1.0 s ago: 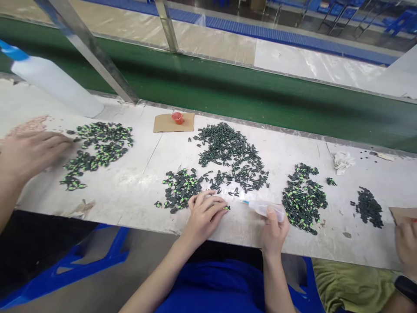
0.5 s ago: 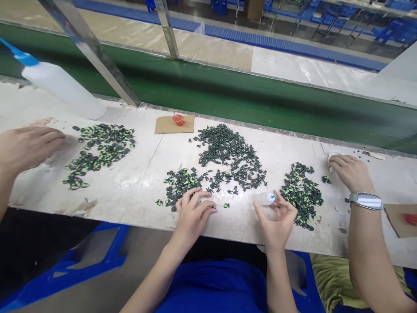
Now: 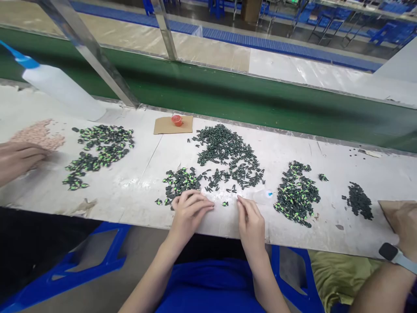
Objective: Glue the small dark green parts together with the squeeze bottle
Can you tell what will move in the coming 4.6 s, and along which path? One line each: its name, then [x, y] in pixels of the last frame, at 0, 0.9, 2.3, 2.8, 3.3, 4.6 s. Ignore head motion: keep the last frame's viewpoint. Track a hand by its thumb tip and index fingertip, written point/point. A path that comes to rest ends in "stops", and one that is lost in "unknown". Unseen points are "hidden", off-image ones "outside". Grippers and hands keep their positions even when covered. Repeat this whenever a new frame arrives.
small clear glue bottle with blue tip: [263, 197] [263, 197] [263, 197] [263, 197] [263, 197] [267, 205]
dark green part with lime patch: [225, 204] [221, 202] [231, 209] [232, 212] [235, 218] hidden
tiny dark green piece: hidden [229, 189] [233, 207] hidden hidden hidden
left hand: [211, 204]/[214, 208] [216, 201]/[220, 201] [229, 210]/[234, 208] [227, 209]/[236, 210] [224, 211]/[235, 215] [214, 200]/[217, 202]
right hand: [240, 204]/[234, 197] [234, 191]/[229, 191] [234, 209]/[240, 210] [234, 213]/[238, 204] [233, 218]/[239, 211] [255, 204]/[263, 197]

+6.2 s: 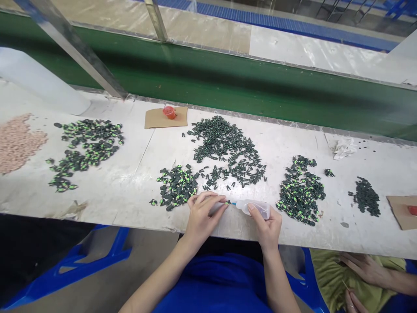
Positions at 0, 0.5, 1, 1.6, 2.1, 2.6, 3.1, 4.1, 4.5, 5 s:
small clear glue bottle with blue tip: [255, 208] [256, 209] [272, 202] [262, 199] stops
dark green part with lime patch: [227, 202] [228, 202] [228, 203] [228, 203] [227, 203] [227, 203] [232, 208] [238, 216] [241, 219] [242, 219]
tiny dark green piece: hidden hidden hidden hidden [228, 204] [237, 208] [233, 207] hidden hidden hidden
left hand: [224, 202]/[226, 199] [224, 203]/[226, 200] [225, 205]/[226, 201] [203, 188]/[207, 190] [217, 200]/[223, 206] [224, 204]/[227, 200] [226, 207]/[231, 208] [235, 218]/[238, 216] [237, 221]/[241, 220] [239, 221]/[243, 220]
right hand: [250, 205]/[248, 210] [251, 204]/[249, 211] [264, 204]/[271, 200] [252, 210]/[279, 196] [229, 214]/[229, 206] [240, 209]/[235, 203] [236, 209]/[232, 207] [240, 218]/[243, 210] [242, 220]/[247, 215] [244, 221]/[247, 212]

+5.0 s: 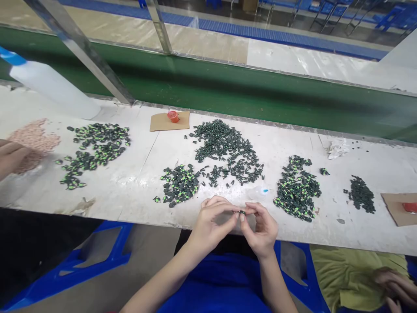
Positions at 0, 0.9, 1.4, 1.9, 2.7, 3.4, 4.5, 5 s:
small clear glue bottle with blue tip: [259, 193] [259, 193] [265, 199] [265, 201] [252, 200] [252, 200] [257, 193] [257, 193]
left hand: [238, 214]/[241, 213] [197, 178]/[198, 176] [207, 182]/[212, 186] [223, 199]/[227, 195] [223, 198]/[225, 199] [223, 198]/[224, 199] [228, 194]/[230, 197] [223, 198]/[226, 198]
right hand: [243, 215]/[246, 205] [254, 199]/[267, 187] [259, 206]/[265, 200] [267, 200]/[263, 205] [251, 197]/[251, 204] [251, 197]/[251, 205] [241, 210]/[248, 203] [236, 207]/[232, 202]

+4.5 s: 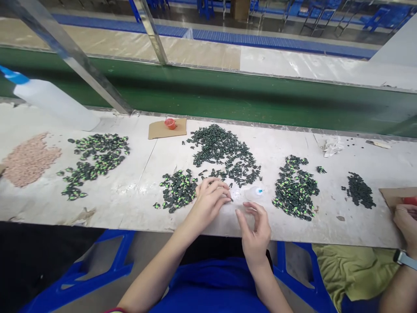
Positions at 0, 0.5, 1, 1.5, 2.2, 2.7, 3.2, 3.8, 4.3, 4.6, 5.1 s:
small clear glue bottle with blue tip: [254, 194] [254, 194] [254, 194] [254, 194] [254, 194] [254, 194] [254, 194] [256, 202] [244, 201] stops
dark green part with lime patch: hidden [225, 202] [230, 209] [231, 212] [235, 218] [245, 216] hidden hidden hidden hidden hidden
left hand: [226, 197]/[229, 199] [222, 201]/[225, 200] [226, 209]/[231, 209] [228, 214]/[232, 214] [231, 221]/[233, 223] [227, 214]/[229, 199] [195, 186]/[195, 187] [215, 198]/[214, 201] [214, 198]/[217, 194] stops
right hand: [240, 212]/[246, 204] [235, 209]/[231, 205] [235, 211]/[231, 210] [235, 219]/[231, 215] [235, 220]/[238, 216] [251, 219]/[248, 216] [251, 201]/[264, 187] [248, 205]/[254, 200] [241, 199]/[244, 205] stops

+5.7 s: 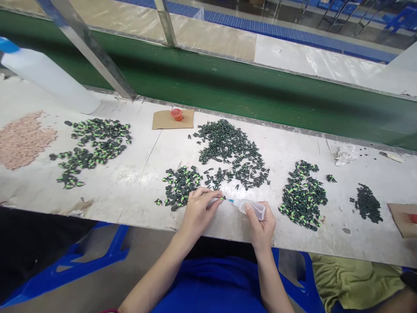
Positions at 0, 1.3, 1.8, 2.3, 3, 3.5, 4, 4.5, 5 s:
small clear glue bottle with blue tip: [250, 208] [267, 200] stops
dark green part with lime patch: [223, 198] [223, 199] [227, 200] [229, 205] [233, 210] [238, 212] [239, 218] [252, 221] hidden
left hand: [219, 199]/[222, 195] [223, 203]/[227, 198] [221, 200]/[226, 200] [224, 204]/[228, 205] [230, 213]/[233, 211] [235, 215]/[240, 212] [230, 213]/[241, 218] [233, 215]/[241, 209] [207, 184]/[213, 184]
right hand: [250, 204]/[252, 213] [234, 205]/[232, 203] [232, 204]/[228, 201] [233, 205]/[231, 204] [236, 211]/[235, 212] [238, 216]/[239, 208] [237, 218]/[243, 213] [258, 226]/[257, 223] [259, 203]/[272, 194]

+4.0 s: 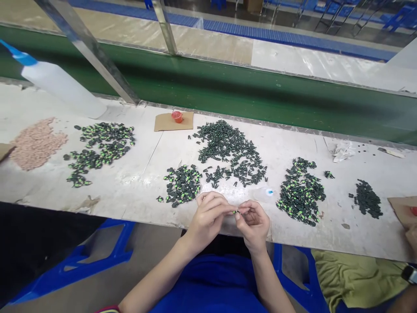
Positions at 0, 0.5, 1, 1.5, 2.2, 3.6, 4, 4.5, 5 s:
small clear glue bottle with blue tip: [263, 195] [263, 195] [265, 195] [263, 202] [253, 206] [252, 206] [268, 204] [263, 196] [265, 198]
dark green part with lime patch: [237, 211] [250, 215] hidden hidden hidden hidden hidden hidden hidden
left hand: [227, 207]/[238, 211] [232, 209]/[239, 203] [206, 181]/[212, 181] [222, 202]/[224, 197] [223, 201]/[221, 184] [223, 201]/[220, 185] [223, 202]/[223, 194] [234, 182]/[238, 185] [244, 207]/[246, 207]
right hand: [235, 212]/[240, 207] [255, 220]/[255, 217] [257, 198]/[269, 190] [255, 207]/[259, 202] [251, 205]/[250, 209] [250, 204]/[253, 216] [266, 204]/[266, 206] [254, 199]/[274, 200] [248, 211]/[248, 207]

